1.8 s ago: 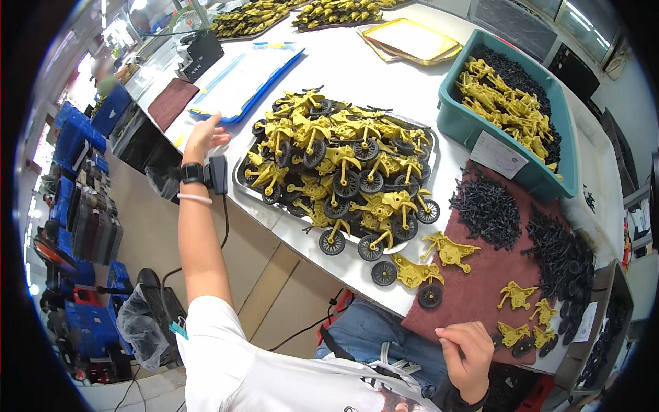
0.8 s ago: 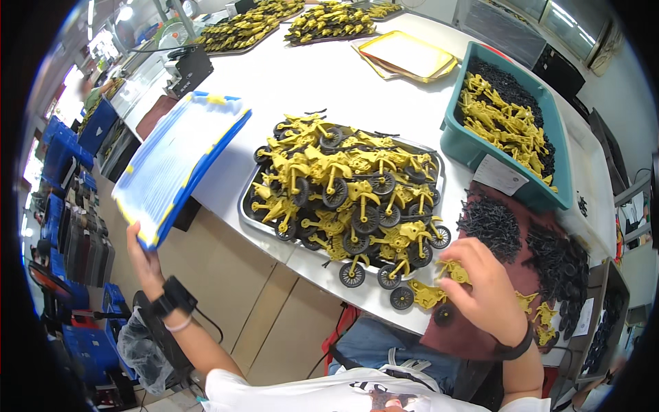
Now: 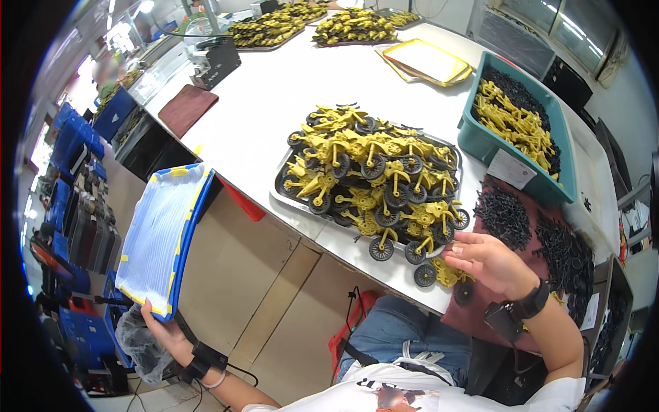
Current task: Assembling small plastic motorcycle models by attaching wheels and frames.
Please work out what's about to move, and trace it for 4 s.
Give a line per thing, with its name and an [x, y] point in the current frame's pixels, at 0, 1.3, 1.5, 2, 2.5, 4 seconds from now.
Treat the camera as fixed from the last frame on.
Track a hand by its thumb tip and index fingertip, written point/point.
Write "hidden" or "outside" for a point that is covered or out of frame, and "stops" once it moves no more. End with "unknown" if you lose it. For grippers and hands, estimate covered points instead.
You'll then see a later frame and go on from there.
blue foam-lined tray with yellow tape: [162, 237] [190, 231] [303, 194] [365, 202] [367, 198] [408, 186]
left hand: [143, 303]/[147, 291] [167, 331]/[175, 310] [216, 299]/[225, 274] [297, 257]/[295, 235] [285, 237]/[294, 226] [200, 228]/[198, 204]
right hand: [456, 249]/[449, 237] [356, 224]/[349, 197] [440, 199]/[404, 188] [462, 197]/[459, 197] [454, 201]/[462, 199] [457, 200]/[449, 190]

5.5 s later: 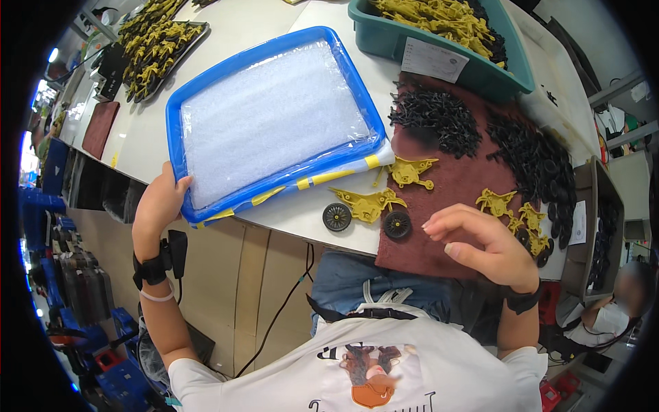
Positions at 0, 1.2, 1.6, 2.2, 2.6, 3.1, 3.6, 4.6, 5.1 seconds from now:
blue foam-lined tray with yellow tape: [329, 175] [281, 184] [289, 191] [348, 79] stops
plain blue foam-lined tray: [273, 122] [243, 111] [253, 113] [271, 104] stops
yellow motorcycle frame with wheels: [368, 205] [353, 220] [412, 218] [423, 219] stops
black toy handlebar: hidden hidden hidden hidden hidden hidden hidden [535, 252] [462, 240]
left hand: [188, 176]/[175, 176] [210, 185]/[210, 171] [218, 190]/[218, 174] [296, 221]/[299, 208] [452, 225]/[461, 217] [479, 162]/[477, 143] [484, 159]/[478, 141] [455, 153]/[463, 145] [445, 183]/[437, 177]
right hand: [447, 251]/[432, 233] [367, 230]/[370, 213] [411, 241]/[422, 204] [631, 241]/[630, 226] [547, 202]/[545, 192] [536, 192]/[542, 191] [553, 193]/[554, 185] [526, 257]/[531, 241] [461, 247]/[467, 238]

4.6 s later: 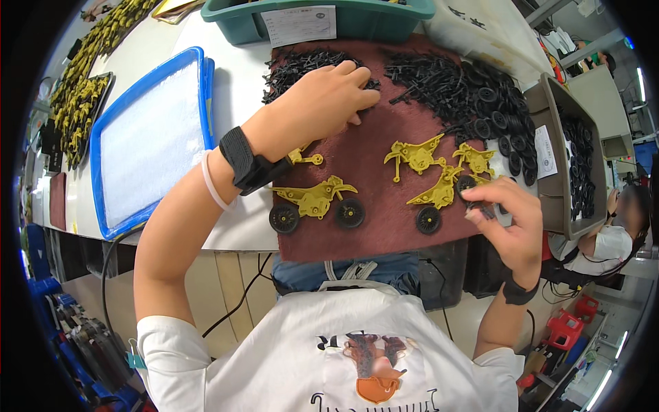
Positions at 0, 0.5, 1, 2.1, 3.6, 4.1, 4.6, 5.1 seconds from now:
yellow motorcycle frame with wheels: [314, 199] [314, 199] [305, 216] [311, 225] [302, 220] stops
yellow motorcycle half shell: [301, 157] [301, 157] [301, 157] [301, 157] [301, 157] [279, 147] [314, 175] [317, 215]
black toy handlebar: [476, 207] [368, 214] hidden [330, 225] [304, 199] [306, 190] stops
small black kickstand: hidden hidden [294, 254] [305, 246] hidden [301, 241] stops
left hand: [355, 113]/[360, 101] [326, 154]/[314, 151] [304, 265]/[290, 258] [312, 253]/[299, 260] [320, 252]/[303, 258] [308, 273]/[297, 265] [308, 247]/[264, 196] [287, 241]/[284, 203]
right hand: [470, 213]/[470, 194] [376, 221]/[380, 208] [343, 235]/[347, 221] [344, 231]/[343, 219] [329, 179]/[336, 162] [278, 151]/[272, 132] [289, 217]/[286, 124] [321, 228]/[307, 202]

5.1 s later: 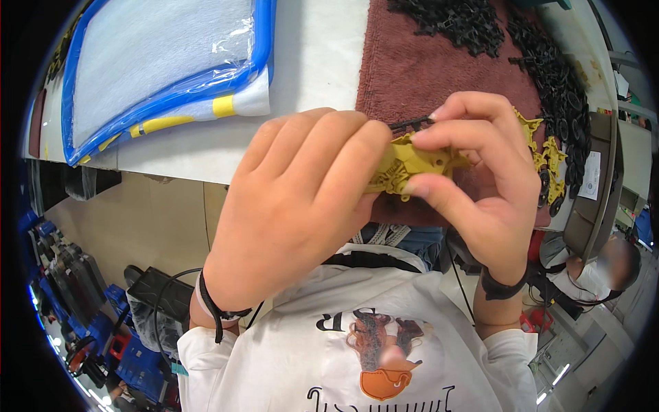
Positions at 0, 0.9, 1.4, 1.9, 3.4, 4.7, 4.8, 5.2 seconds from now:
yellow motorcycle frame with wheels: [386, 162] [390, 171] [382, 175] [381, 174] [406, 245] [430, 210] [425, 214] [163, 35]
yellow motorcycle half shell: [407, 163] [395, 159] [385, 165] [385, 167] [406, 251] hidden hidden [165, 35]
black toy handlebar: [410, 124] [411, 121] [396, 122] [400, 127] [469, 254] hidden hidden [219, 10]
left hand: [352, 189]/[383, 134] [362, 196]/[364, 144] [364, 207]/[354, 156] [368, 208]/[352, 157] [390, 291]/[367, 222] [398, 242]/[390, 195] [396, 245]/[386, 196] [127, 20]/[104, 13]
right hand: [420, 186]/[422, 145] [411, 173]/[426, 138] [408, 172]/[423, 139] [403, 175]/[424, 141] [417, 280]/[437, 221] [389, 259]/[423, 160] [380, 265]/[419, 152] [395, 256]/[432, 153]

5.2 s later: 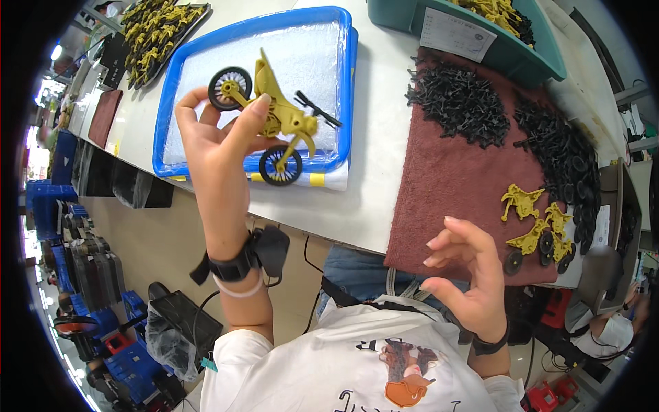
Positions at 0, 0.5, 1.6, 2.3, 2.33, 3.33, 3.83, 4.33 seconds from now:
yellow motorcycle frame with wheels: [278, 116] [288, 121] [292, 156] stops
yellow motorcycle half shell: [280, 117] [290, 121] [292, 156] stops
yellow motorcycle frame with wheels: [528, 240] [528, 240] [528, 240] [484, 231] [479, 232] [468, 222] stops
black toy handlebar: [317, 109] [308, 99] [319, 145] stops
black toy handlebar: hidden hidden hidden hidden hidden [564, 144] [532, 233] hidden
small black kickstand: hidden hidden hidden hidden hidden hidden [405, 239] [422, 265]
left hand: [262, 101]/[230, 77] [283, 118]/[254, 117] [332, 219]/[334, 167] [463, 137]/[469, 119] [462, 136]/[469, 119] [482, 131]/[483, 118] [402, 238]/[397, 246] [422, 272]/[412, 267]
right hand: [418, 292]/[445, 222] [413, 296]/[412, 264] [484, 285]/[489, 266] [493, 252]/[503, 224] [490, 254]/[501, 226] [571, 152]/[575, 148] [534, 240]/[538, 228] [480, 249]/[477, 238]

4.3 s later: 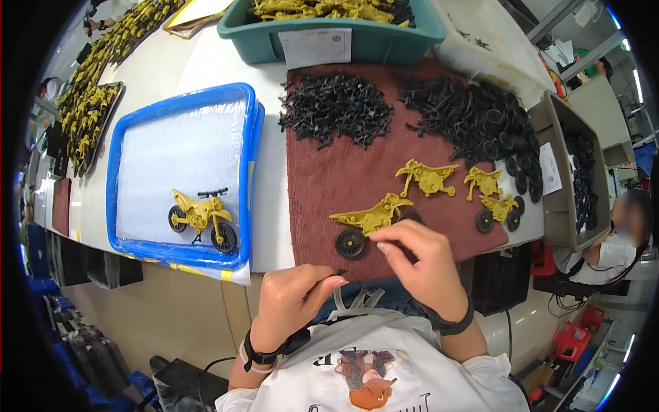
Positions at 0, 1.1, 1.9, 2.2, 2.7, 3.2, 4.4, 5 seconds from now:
yellow motorcycle frame with wheels: [373, 216] [342, 232] [349, 229] [350, 230] [348, 227] [350, 230] [353, 240] [354, 241]
yellow motorcycle half shell: [428, 179] [428, 179] hidden hidden hidden [429, 173] [354, 227] [353, 232]
black toy handlebar: hidden [414, 244] [363, 200] stops
small black kickstand: [340, 272] [341, 252] hidden hidden hidden [357, 255] hidden [355, 262]
left hand: [341, 278]/[331, 276] [341, 258]/[327, 268] [342, 262]/[337, 265] [345, 263]/[338, 268] [344, 264]/[337, 268] [354, 285]/[349, 272] [329, 250]/[338, 213] [333, 255]/[336, 221]
right hand: [395, 240]/[387, 230] [410, 248]/[407, 238] [368, 210]/[378, 202] [367, 215]/[381, 211] [369, 215]/[376, 206] [429, 195]/[421, 163] [377, 245]/[377, 213] [373, 241]/[377, 225]

